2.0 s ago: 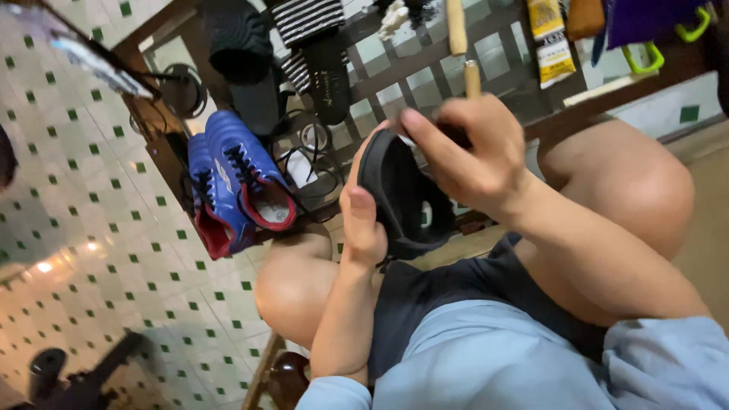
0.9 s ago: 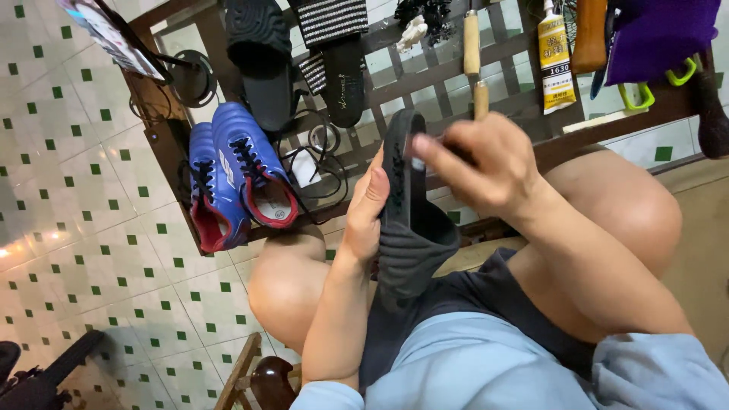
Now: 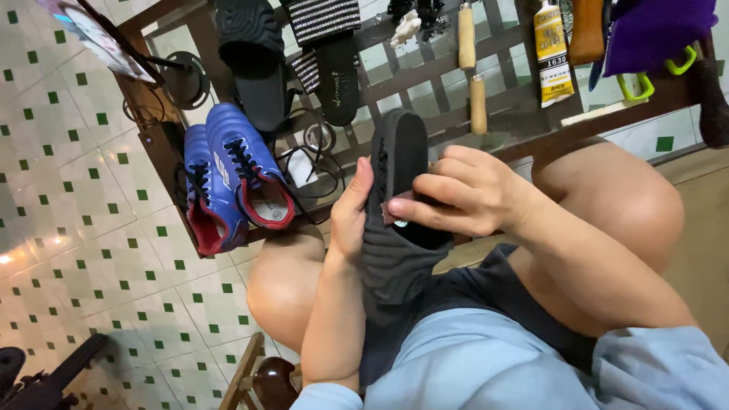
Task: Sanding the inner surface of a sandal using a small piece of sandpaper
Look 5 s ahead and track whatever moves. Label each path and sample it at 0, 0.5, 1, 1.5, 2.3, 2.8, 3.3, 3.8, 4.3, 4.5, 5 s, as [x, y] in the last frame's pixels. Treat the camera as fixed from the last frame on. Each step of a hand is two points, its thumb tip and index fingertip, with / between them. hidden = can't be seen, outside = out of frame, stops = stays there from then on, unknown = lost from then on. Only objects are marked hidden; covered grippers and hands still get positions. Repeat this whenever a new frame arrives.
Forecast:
black slide sandal: [401, 225] [407, 225] [412, 223] [419, 217] [423, 199] [416, 188] [411, 181] [419, 168] [403, 169] [397, 161] [401, 162]
small piece of sandpaper: [394, 213] [396, 201] [409, 181] [422, 158] [425, 144] [428, 143] [428, 153] [427, 116] [416, 129] [403, 190] [404, 194]
left hand: [374, 170]/[412, 150] [378, 149]/[424, 164] [376, 178]/[411, 169] [384, 184]/[415, 145] [387, 194]/[393, 127] [386, 192]/[383, 125] [395, 207]/[384, 124] [416, 212]/[389, 123] [405, 173]/[394, 129] [410, 159]/[384, 128] [407, 159]/[389, 131]
right hand: [404, 189]/[392, 205] [412, 181]/[393, 190] [428, 162]/[408, 168] [445, 154]/[421, 144] [454, 145]/[424, 132] [460, 151]/[429, 133] [453, 155]/[429, 142] [449, 121]/[434, 100] [445, 142]/[424, 124] [419, 179]/[404, 181] [416, 191]/[398, 188]

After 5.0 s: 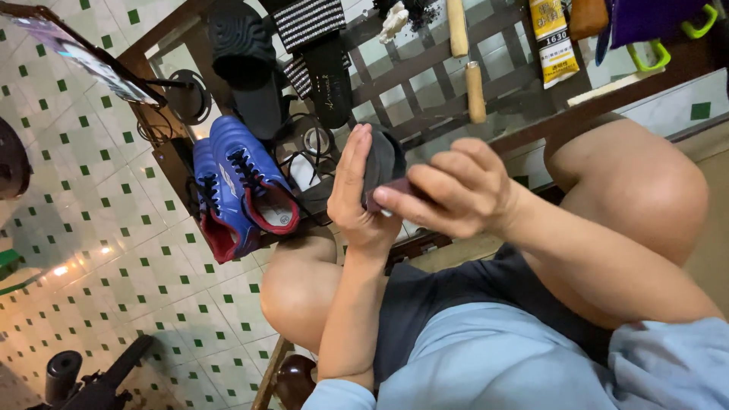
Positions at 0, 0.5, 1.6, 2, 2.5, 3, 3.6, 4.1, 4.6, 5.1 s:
small piece of sandpaper: [385, 198] [390, 180] [399, 145] [390, 140] [399, 140] [397, 158] [386, 195] [392, 178] [390, 158] [384, 140]
left hand: [391, 161]/[368, 135] [380, 169]/[369, 142] [387, 185]/[365, 188] [374, 192]/[360, 197] [378, 197]/[368, 197] [373, 199]/[366, 194] [388, 178]/[356, 178] [386, 177]/[358, 176] [382, 182]/[351, 182] [379, 184]/[347, 182]
right hand: [396, 194]/[379, 193] [411, 166]/[384, 166] [435, 152]/[401, 138] [430, 139]/[394, 133] [442, 140]/[404, 131] [435, 157]/[397, 151] [412, 203]/[384, 192] [412, 180]/[391, 169] [413, 167]/[392, 153] [413, 154]/[386, 135]

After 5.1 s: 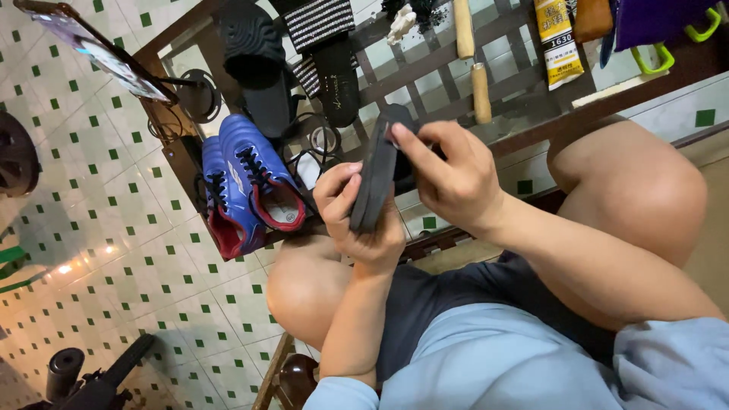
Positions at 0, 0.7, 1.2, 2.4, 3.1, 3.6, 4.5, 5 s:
black slide sandal: [380, 166] [387, 150] [406, 151] [401, 137] [401, 136] [401, 135] [402, 137] [413, 142]
small piece of sandpaper: [392, 134] [413, 168] [414, 158] [415, 147] [417, 146] [416, 145] [418, 147] [422, 146]
left hand: [387, 177]/[356, 174] [391, 151]/[371, 137] [123, 119]/[48, 108] [139, 70]/[63, 51] [120, 81]/[68, 60] [123, 86]/[72, 60] [53, 87]/[52, 71] outside
right hand: [420, 149]/[394, 129] [434, 165]/[417, 172] [434, 151]/[413, 162] [431, 136]/[425, 151] [432, 134]/[431, 150] [433, 135]/[430, 149] [435, 136]/[437, 151] [443, 140]/[434, 147]

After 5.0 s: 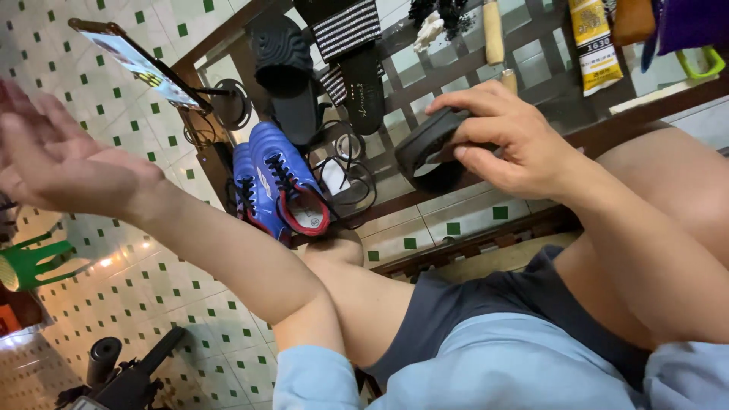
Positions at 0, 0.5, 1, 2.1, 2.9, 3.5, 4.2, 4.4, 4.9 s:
black slide sandal: [433, 151] [438, 150] [436, 149] [436, 148] [437, 147] [437, 145] [437, 146] [437, 148] [452, 174]
left hand: [14, 120]/outside [117, 104]/[161, 90] [72, 142]/[91, 104] [113, 107]/[126, 107] [122, 101]/[130, 106] [91, 105]/[128, 110] [89, 116]/[105, 108] [29, 107]/[21, 88] [465, 217]/[429, 124]

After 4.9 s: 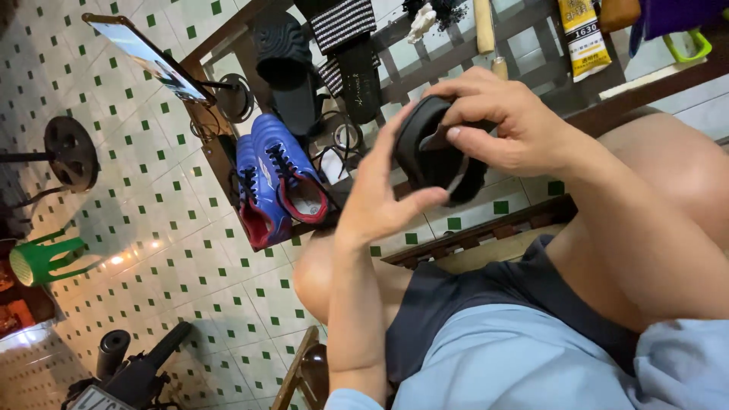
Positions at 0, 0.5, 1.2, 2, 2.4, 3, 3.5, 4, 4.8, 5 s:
black slide sandal: [435, 151] [411, 152] [412, 134] [401, 135] [404, 128] [404, 132] [406, 131] [407, 135] [419, 138] [420, 136]
small piece of sandpaper: [434, 141] [413, 141] [410, 137] [410, 133] [412, 139] [407, 124] [412, 114] [412, 120] [419, 128] [424, 109]
left hand: [446, 191]/[413, 105] [410, 162]/[400, 116] [419, 148]/[387, 112] [412, 150]/[378, 116] [417, 153]/[379, 118] [414, 158]/[380, 120] [411, 152]/[380, 120] [419, 153]/[387, 117] [424, 149]/[401, 108] [421, 144]/[399, 110]
right hand: [453, 132]/[443, 136] [437, 131]/[419, 135] [425, 135]/[417, 113] [435, 129]/[418, 114] [436, 141]/[419, 120] [422, 142]/[411, 108] [437, 121]/[414, 98] [439, 120]/[417, 102] [455, 106]/[420, 108] [471, 121]/[424, 96]

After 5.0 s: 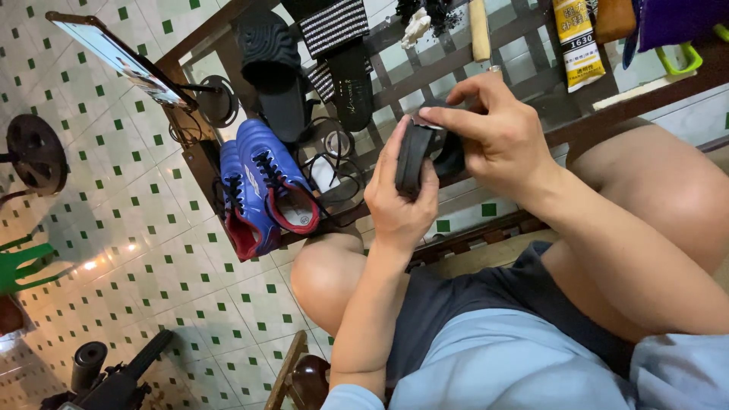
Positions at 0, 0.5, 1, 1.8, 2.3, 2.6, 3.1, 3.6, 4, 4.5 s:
small piece of sandpaper: [426, 121] [428, 122] [431, 124] [432, 108] [438, 109] [430, 108] [429, 108] [430, 107] [428, 110] [452, 97]
left hand: [424, 158]/[402, 123] [420, 157]/[398, 122] [422, 158]/[399, 119] [422, 155]/[397, 120] [422, 154]/[397, 120] [418, 154]/[391, 121] [419, 155]/[392, 120] [418, 154]/[394, 120] [422, 155]/[391, 115] [429, 200]/[383, 107]
right hand: [475, 133]/[428, 108] [464, 134]/[429, 109] [476, 136]/[432, 111] [467, 120]/[440, 95] [471, 118]/[445, 96] [461, 126]/[437, 98] [455, 124]/[434, 100] [460, 126]/[436, 99] [460, 131]/[433, 101] [484, 108]/[457, 84]

